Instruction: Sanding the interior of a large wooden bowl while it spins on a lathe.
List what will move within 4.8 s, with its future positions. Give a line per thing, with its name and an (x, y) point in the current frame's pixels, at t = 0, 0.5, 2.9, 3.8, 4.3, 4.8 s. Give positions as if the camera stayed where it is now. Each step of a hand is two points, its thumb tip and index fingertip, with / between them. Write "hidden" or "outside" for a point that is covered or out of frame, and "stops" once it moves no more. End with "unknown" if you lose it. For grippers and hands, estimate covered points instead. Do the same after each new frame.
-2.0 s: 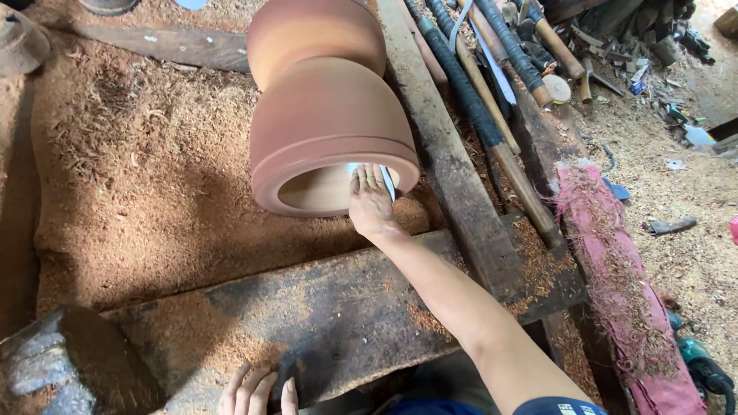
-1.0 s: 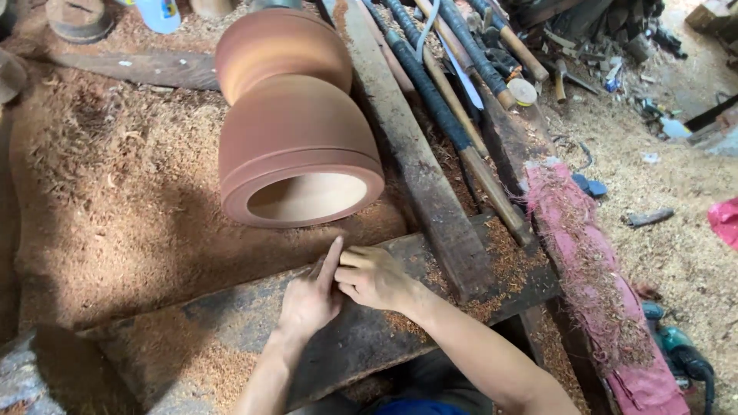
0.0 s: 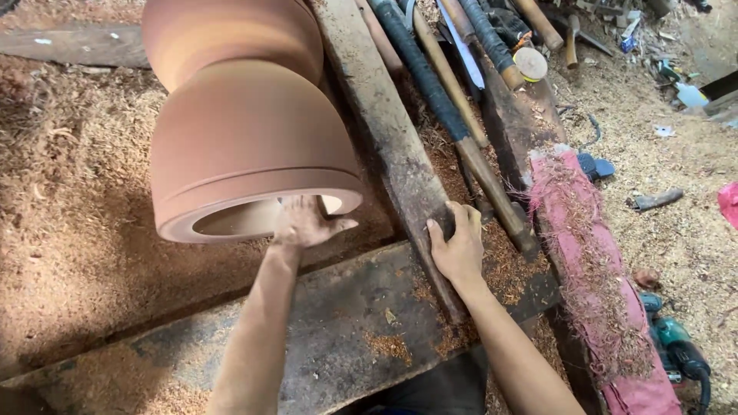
folded sandpaper sheet: (306, 204) (307, 213) hidden hidden (298, 199) (306, 187)
left hand: (357, 222)/(317, 179) (380, 252)/(327, 190) unknown
right hand: (431, 222)/(450, 201) (429, 222)/(448, 200) outside outside (445, 249)/(463, 215) (432, 260)/(458, 226)

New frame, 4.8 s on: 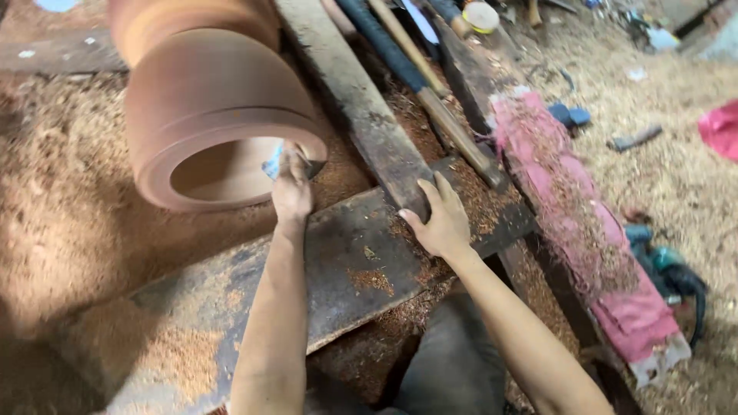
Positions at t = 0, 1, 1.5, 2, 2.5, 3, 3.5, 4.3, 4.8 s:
folded sandpaper sheet: (285, 165) (232, 138) (243, 142) (247, 144) (267, 193) (291, 318) (421, 343) (343, 355) (297, 273)
large reddish wooden bowl: (219, 98) (219, 98) (219, 98) (219, 98) (219, 98) (219, 98) (219, 98) (219, 98) (238, 174)
left hand: (295, 154)/(284, 147) (246, 131)/(251, 127) (259, 145)/(256, 134) (269, 153)/(266, 147) (249, 210)/(261, 221) (239, 331)/(271, 310) (348, 411)/(344, 393) (221, 312)/(196, 305) (216, 197)/(196, 196)
right hand: (404, 213)/(424, 179) (395, 207)/(415, 170) (395, 207)/(415, 170) (396, 202)/(416, 165) (449, 238)/(453, 209) (487, 326)/(493, 301) (465, 379)/(454, 361) (407, 352)/(415, 344) unknown

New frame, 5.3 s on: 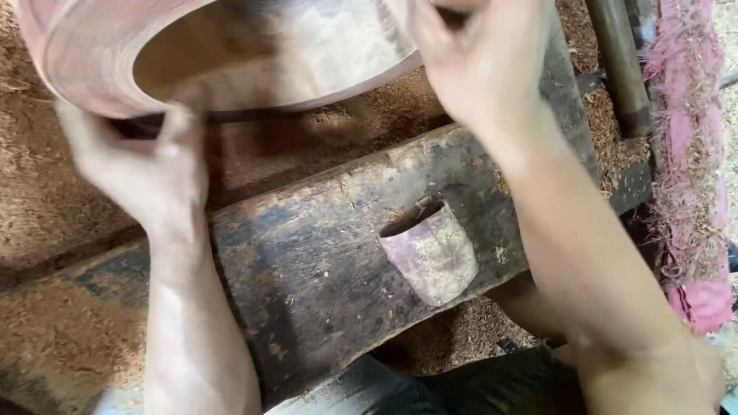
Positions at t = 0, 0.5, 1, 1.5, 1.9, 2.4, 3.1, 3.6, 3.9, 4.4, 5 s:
large reddish wooden bowl: (231, 46) (251, 39) (246, 24) (237, 26) (249, 27) (241, 34) (244, 46) (229, 53) (234, 45) outside outside
left hand: (175, 95)/(110, 59) (217, 101)/(175, 75) (223, 104)/(173, 80) (211, 122)/(164, 102) (160, 108)/(109, 111) (190, 111)/(147, 98) (207, 115)/(183, 100) (198, 105)/(172, 94) (198, 131)/(180, 100) (208, 121)/(177, 125) (152, 113)/(110, 92)

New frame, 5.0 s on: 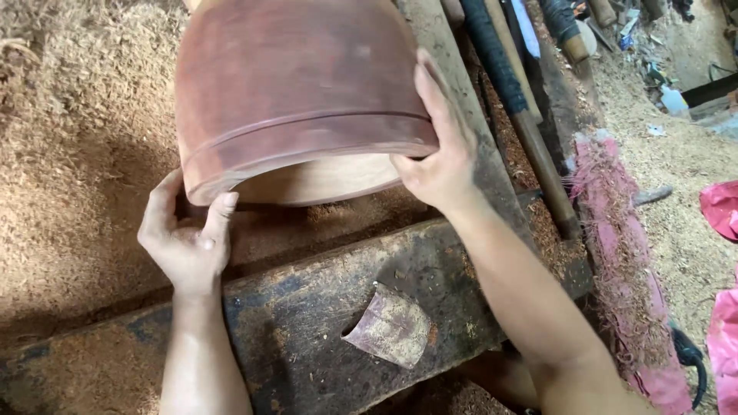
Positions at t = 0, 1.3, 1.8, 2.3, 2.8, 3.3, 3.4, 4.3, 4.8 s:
folded sandpaper sheet: (390, 326) hidden hidden hidden (383, 333) (364, 320) (385, 282) (272, 164) (261, 155)
large reddish wooden bowl: (302, 92) (321, 95) stops

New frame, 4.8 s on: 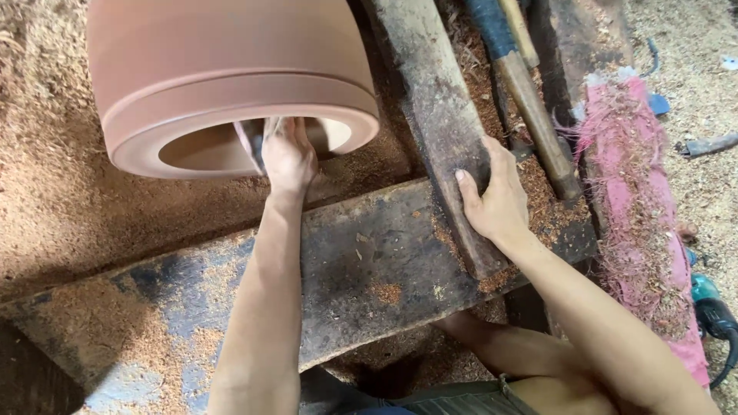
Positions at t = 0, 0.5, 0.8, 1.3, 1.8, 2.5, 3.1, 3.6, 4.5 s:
folded sandpaper sheet: (256, 144) (260, 130) (255, 119) (236, 122) (222, 129) (250, 144) (227, 132) (222, 130) (211, 129)
left hand: (296, 115)/(300, 111) (289, 86)/(299, 96) (284, 85)/(296, 98) (271, 87)/(280, 95) (259, 111)/(258, 85) (287, 147)/(289, 129) (269, 111)/(274, 105) (258, 103)/(262, 99) (249, 99)/(255, 95)

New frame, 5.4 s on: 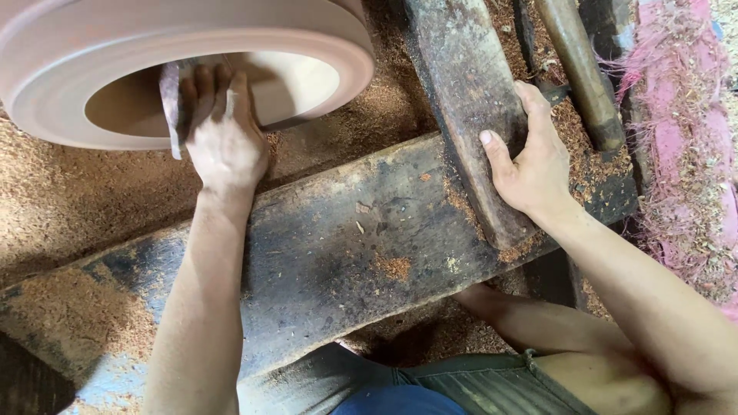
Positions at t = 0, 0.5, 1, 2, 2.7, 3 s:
folded sandpaper sheet: (188, 101) (204, 133) (238, 139) (320, 119) (331, 207) (345, 289)
left hand: (234, 94)/(236, 73) (253, 138)/(254, 108) (284, 132)/(283, 108) (345, 102)/(306, 77) (270, 213)/(298, 175) (248, 286)/(275, 264)
right hand: (486, 135)/(521, 84) (486, 135)/(522, 82) (485, 136)/(520, 83) (481, 131)/(514, 80) (431, 225)/(437, 149) (388, 280)/(394, 250)

